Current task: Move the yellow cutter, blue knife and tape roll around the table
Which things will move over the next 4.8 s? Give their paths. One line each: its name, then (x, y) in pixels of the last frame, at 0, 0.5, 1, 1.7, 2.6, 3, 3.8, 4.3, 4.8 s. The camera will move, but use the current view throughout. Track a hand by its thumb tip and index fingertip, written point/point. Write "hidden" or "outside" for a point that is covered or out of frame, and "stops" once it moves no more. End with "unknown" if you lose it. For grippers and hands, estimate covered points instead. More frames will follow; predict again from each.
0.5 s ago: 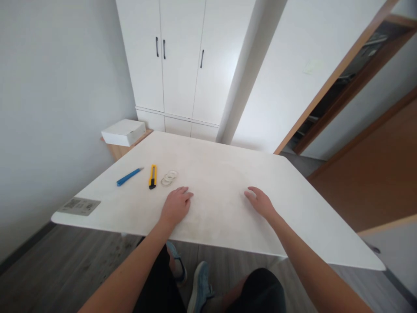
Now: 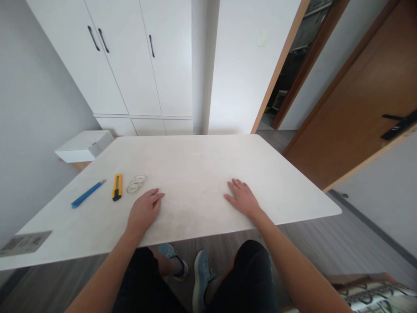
stack of clear tape rolls: (136, 184) (136, 184) (136, 184) (136, 184) (136, 184) (136, 184) (134, 183) (130, 186) (126, 189)

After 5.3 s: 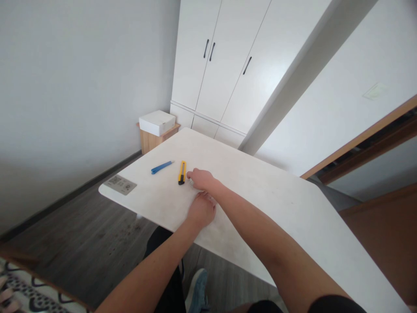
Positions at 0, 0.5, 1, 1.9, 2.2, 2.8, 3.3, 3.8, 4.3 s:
stack of clear tape rolls: (191, 180) (191, 181) (242, 186) (252, 200) (257, 201) (257, 201) (257, 201) (251, 201) (256, 202)
right hand: (195, 182)/(189, 179) (192, 188)/(189, 180) (241, 191)/(237, 183) (251, 206)/(246, 196) (260, 210)/(260, 193) (279, 236)/(275, 228) (262, 211)/(256, 192) (255, 206)/(247, 198) (259, 208)/(253, 198)

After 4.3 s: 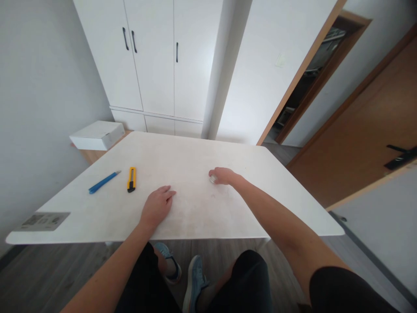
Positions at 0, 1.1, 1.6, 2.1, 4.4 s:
yellow box cutter: (132, 179) (132, 179) (132, 179) (138, 176) (252, 192)
blue utility knife: (104, 182) (104, 182) (104, 182) (104, 182) (115, 175)
stack of clear tape rolls: (212, 178) (248, 179) stops
right hand: (216, 182)/(211, 176) (253, 186)/(250, 175) (161, 177)/(164, 180) (144, 179)/(147, 177) (113, 174)/(115, 179)

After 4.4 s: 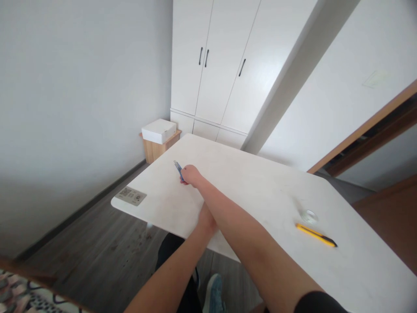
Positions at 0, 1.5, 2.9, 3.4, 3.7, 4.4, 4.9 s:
blue utility knife: (180, 172) (334, 252) (334, 252) (334, 252) (334, 252) (334, 252) (327, 241)
right hand: (178, 171)/(178, 176) (256, 228)/(257, 216) (257, 228)/(258, 216) (257, 228)/(258, 216) (257, 228)/(257, 216) (282, 232)/(275, 227) (325, 245)/(319, 238)

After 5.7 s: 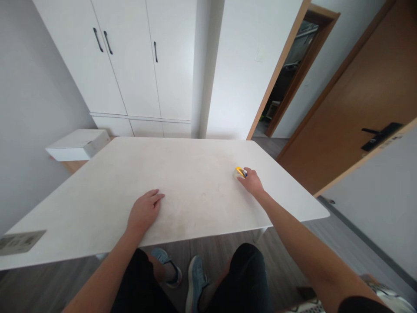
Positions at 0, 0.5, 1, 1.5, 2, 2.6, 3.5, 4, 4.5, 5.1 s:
yellow box cutter: (241, 171) (226, 169) (121, 184) (109, 174) (108, 189) stops
blue utility knife: (245, 173) (228, 167) (124, 181) (116, 180) (77, 209) stops
stack of clear tape rolls: (238, 174) (226, 172) (127, 187) (124, 189) (124, 189) (124, 189) (124, 189) (124, 189) (124, 189) (120, 190)
right hand: (239, 177)/(243, 169) (226, 176)/(228, 171) (124, 195)/(128, 183) (107, 184)/(112, 179) (99, 184)/(107, 174) (212, 193)/(213, 185) (212, 197)/(214, 186) (212, 196)/(214, 186) (165, 184)/(164, 179) (122, 192)/(117, 189)

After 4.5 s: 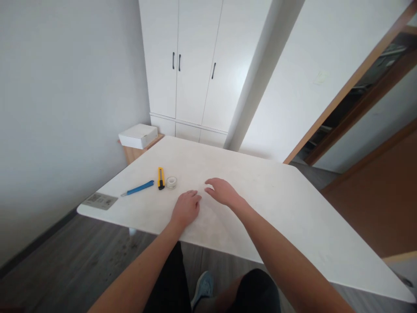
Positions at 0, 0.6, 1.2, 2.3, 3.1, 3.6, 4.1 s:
stack of clear tape rolls: (171, 182) (167, 182) (169, 184) (169, 184) (229, 194) (232, 196) (228, 197)
right hand: (207, 188)/(204, 184) (169, 185)/(165, 181) (170, 190)/(167, 183) (173, 188)/(169, 183) (233, 205)/(227, 189) (250, 206)/(245, 188) (233, 205)/(224, 194)

